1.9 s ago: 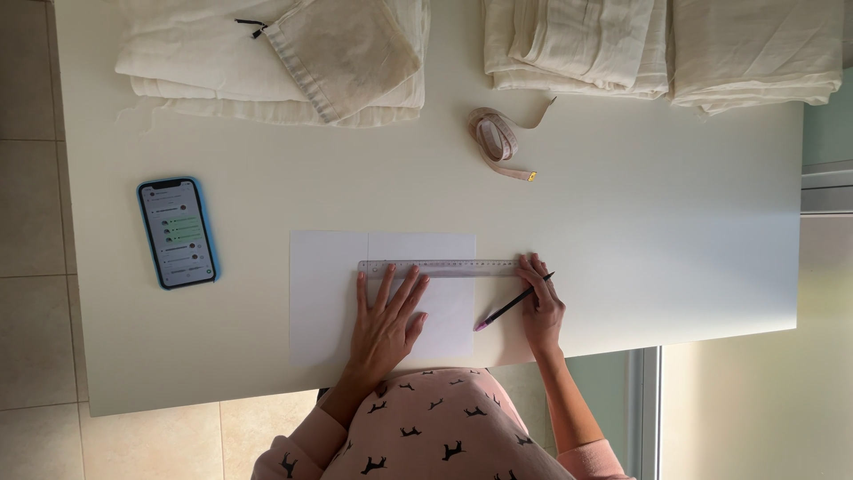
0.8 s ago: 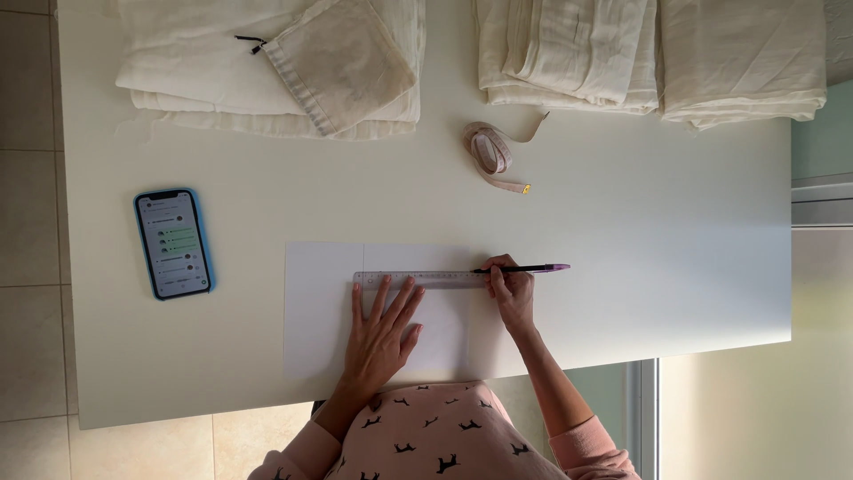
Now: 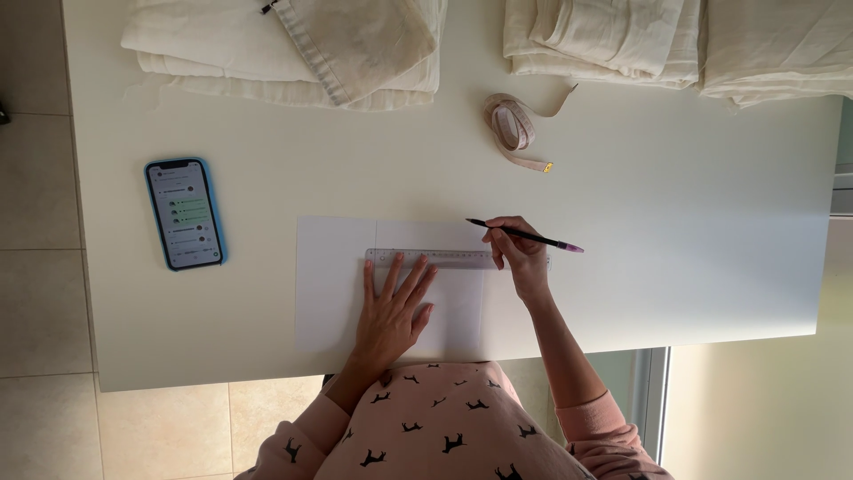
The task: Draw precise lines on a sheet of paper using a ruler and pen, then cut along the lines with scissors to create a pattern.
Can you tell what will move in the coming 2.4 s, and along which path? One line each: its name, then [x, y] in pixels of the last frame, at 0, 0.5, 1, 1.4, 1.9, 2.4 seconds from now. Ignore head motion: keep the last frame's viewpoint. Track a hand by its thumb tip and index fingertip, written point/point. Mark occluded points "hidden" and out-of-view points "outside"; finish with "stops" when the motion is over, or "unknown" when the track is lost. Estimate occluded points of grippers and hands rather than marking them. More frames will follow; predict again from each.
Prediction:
black pen with purple end: [525, 235] [428, 231] [425, 232] [464, 237] [531, 246] [503, 292]
right hand: [496, 230]/[488, 227] [412, 226]/[405, 237] [405, 228]/[405, 238] [445, 232]/[446, 244] [513, 241]/[511, 251] [480, 297]/[480, 276]

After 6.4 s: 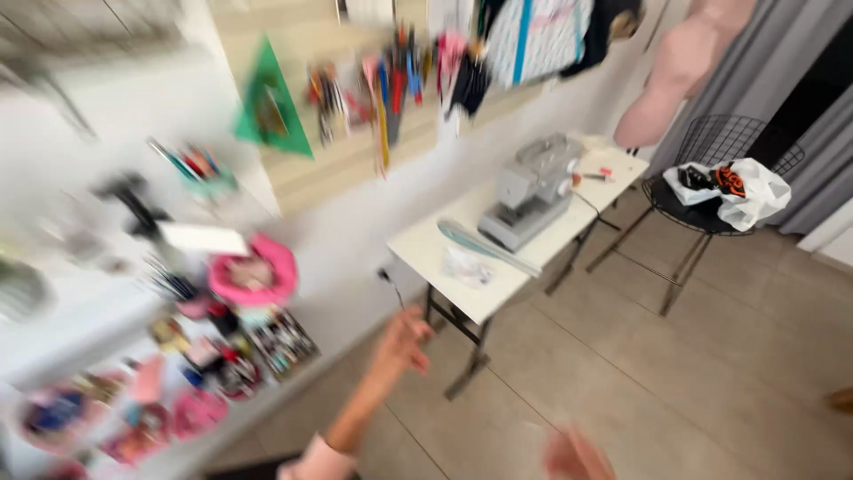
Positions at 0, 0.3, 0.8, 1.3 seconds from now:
left hand: [418, 344]/[417, 311] [364, 256]/[356, 235] [341, 144]/[325, 128] [327, 105]/[322, 101]
right hand: [575, 433]/[553, 443] [435, 201]/[429, 199] [314, 86]/[326, 83] [333, 89]/[332, 94]

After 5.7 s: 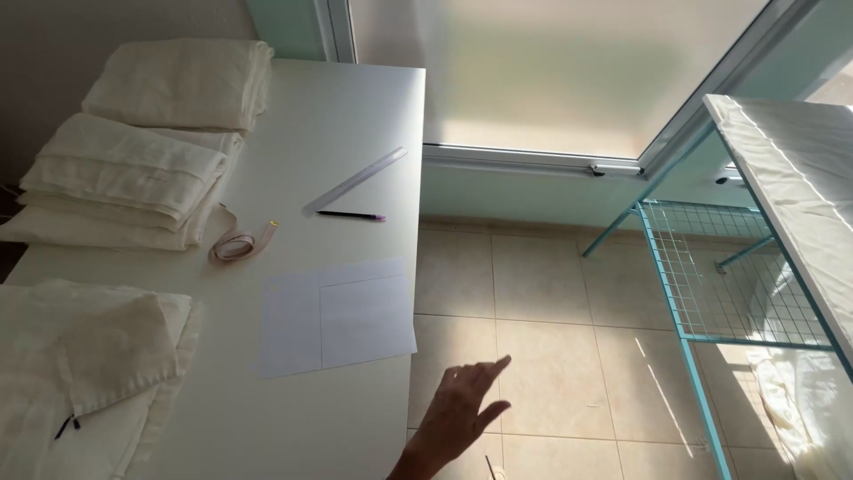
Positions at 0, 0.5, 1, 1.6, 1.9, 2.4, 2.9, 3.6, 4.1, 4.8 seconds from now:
white paper sheet with drawn lines: [336, 316] [336, 316] [301, 219] [323, 237] [316, 241] [313, 236] [319, 239] stops
yellow-handled scissors: hidden [408, 313] [409, 257] [409, 205] [387, 217] [403, 222] [389, 230] [393, 239] stops
left hand: [510, 404]/[506, 359] [263, 221]/[250, 215] [371, 218]/[348, 203] [337, 270]/[336, 269] [387, 262]/[398, 269] [359, 264]/[365, 263] [365, 266]/[374, 266] [366, 252]/[373, 256] stops

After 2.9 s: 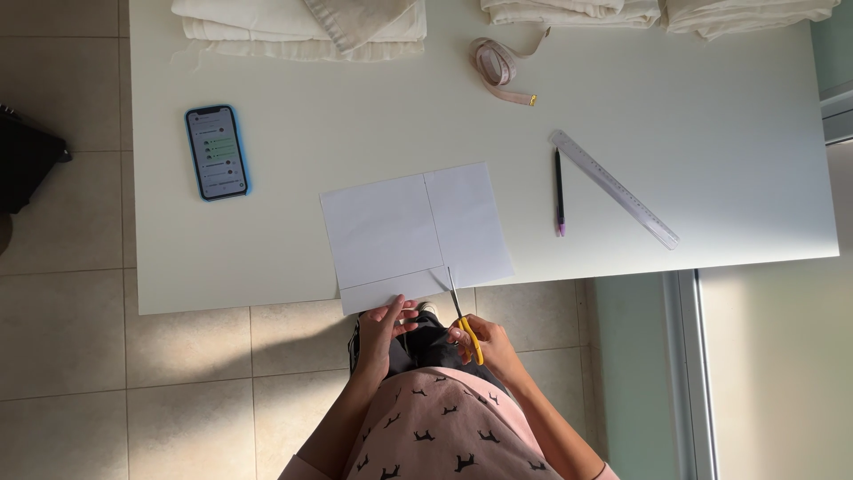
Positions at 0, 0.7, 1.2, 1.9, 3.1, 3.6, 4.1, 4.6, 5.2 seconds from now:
white paper sheet with drawn lines: [417, 236] [412, 235] [416, 236] [416, 235] [415, 237] [421, 246] [419, 250] [423, 261] [424, 258]
yellow-handled scissors: [461, 317] [452, 322] [449, 322] [449, 320] [450, 318] [451, 311] [450, 313] [450, 301] [448, 299]
left hand: [403, 298]/[411, 305] [429, 291]/[432, 296] [430, 295]/[434, 300] [429, 292]/[433, 297] [426, 289]/[431, 297] [429, 302]/[432, 309] [431, 304]/[436, 313] [430, 317]/[427, 317] [429, 320]/[431, 321]
right hand: [450, 330]/[452, 335] [438, 334]/[444, 344] [432, 334]/[440, 344] [431, 330]/[438, 340] [434, 328]/[443, 344] [432, 320]/[442, 339] [432, 321]/[441, 342] [431, 305]/[438, 331] [429, 305]/[440, 331]

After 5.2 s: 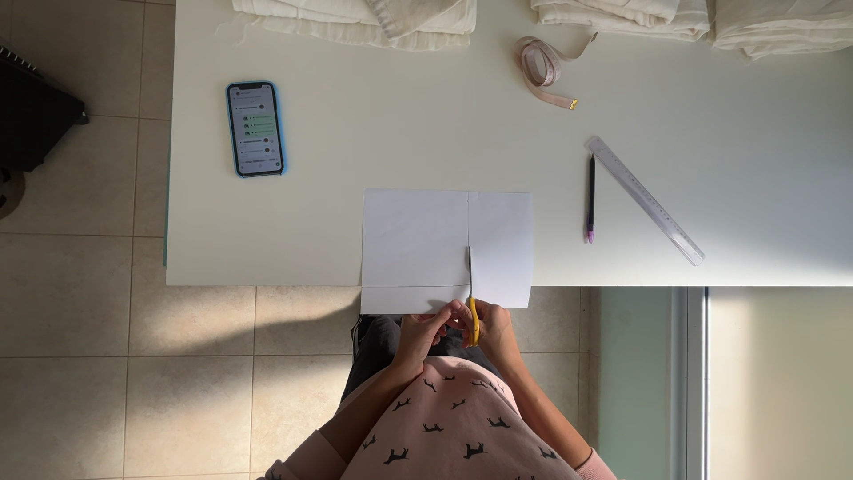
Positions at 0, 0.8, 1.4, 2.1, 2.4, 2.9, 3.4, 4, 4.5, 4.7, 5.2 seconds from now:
white paper sheet with drawn lines: [446, 251] [448, 255] [449, 257] [448, 255] [447, 259] [442, 264] [421, 264] [407, 229] [427, 212] [425, 208] [414, 163]
yellow-handled scissors: [472, 296] [475, 287] [476, 275] [477, 262] [476, 262] [476, 253] [475, 248] [512, 255] [471, 233] [465, 209] [505, 186]
left hand: [445, 313]/[445, 313] [452, 312]/[453, 315] [454, 313]/[454, 313] [456, 311]/[458, 311] [456, 318]/[459, 319] [454, 322]/[460, 327] [453, 321]/[460, 328] [459, 291]/[471, 292] [411, 205]/[375, 162] [404, 208]/[377, 189] [386, 192]/[378, 206]
right hand: [453, 300]/[460, 327] [456, 291]/[461, 316] [457, 278]/[461, 301] [462, 264]/[466, 286] [457, 266]/[475, 296] [457, 255]/[475, 287] [457, 250]/[470, 280] [499, 268]/[502, 252] [467, 246]/[463, 237] [470, 222]/[465, 194] [482, 195]/[483, 195]

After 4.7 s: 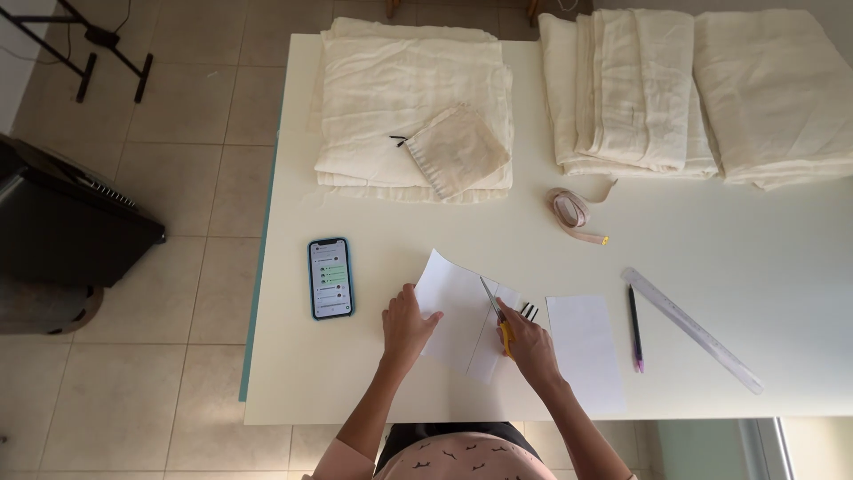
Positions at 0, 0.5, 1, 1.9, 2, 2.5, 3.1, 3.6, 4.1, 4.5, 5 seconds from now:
white paper sheet with drawn lines: [461, 312] [451, 275] [431, 260] [434, 264] [433, 263] [434, 262] [436, 264] [434, 263] [438, 268] stops
yellow-handled scissors: [500, 317] [537, 299] [477, 346] [471, 338] [472, 337] [472, 335] [472, 337] [471, 337] [473, 331] stops
left hand: [442, 313]/[417, 294] [427, 306]/[418, 313] [411, 295]/[412, 296] [412, 300]/[409, 295] [412, 300]/[409, 295] [411, 298]/[408, 293] [413, 298]/[409, 294] [411, 297]/[413, 299] [412, 301]/[414, 304] stops
right hand: [505, 330]/[499, 303] [516, 308]/[517, 307] [462, 349]/[457, 354] [454, 339]/[451, 357] [454, 339]/[451, 356] [454, 339]/[452, 353] [451, 345]/[456, 359] [449, 348]/[455, 360] [450, 341]/[457, 351] stops

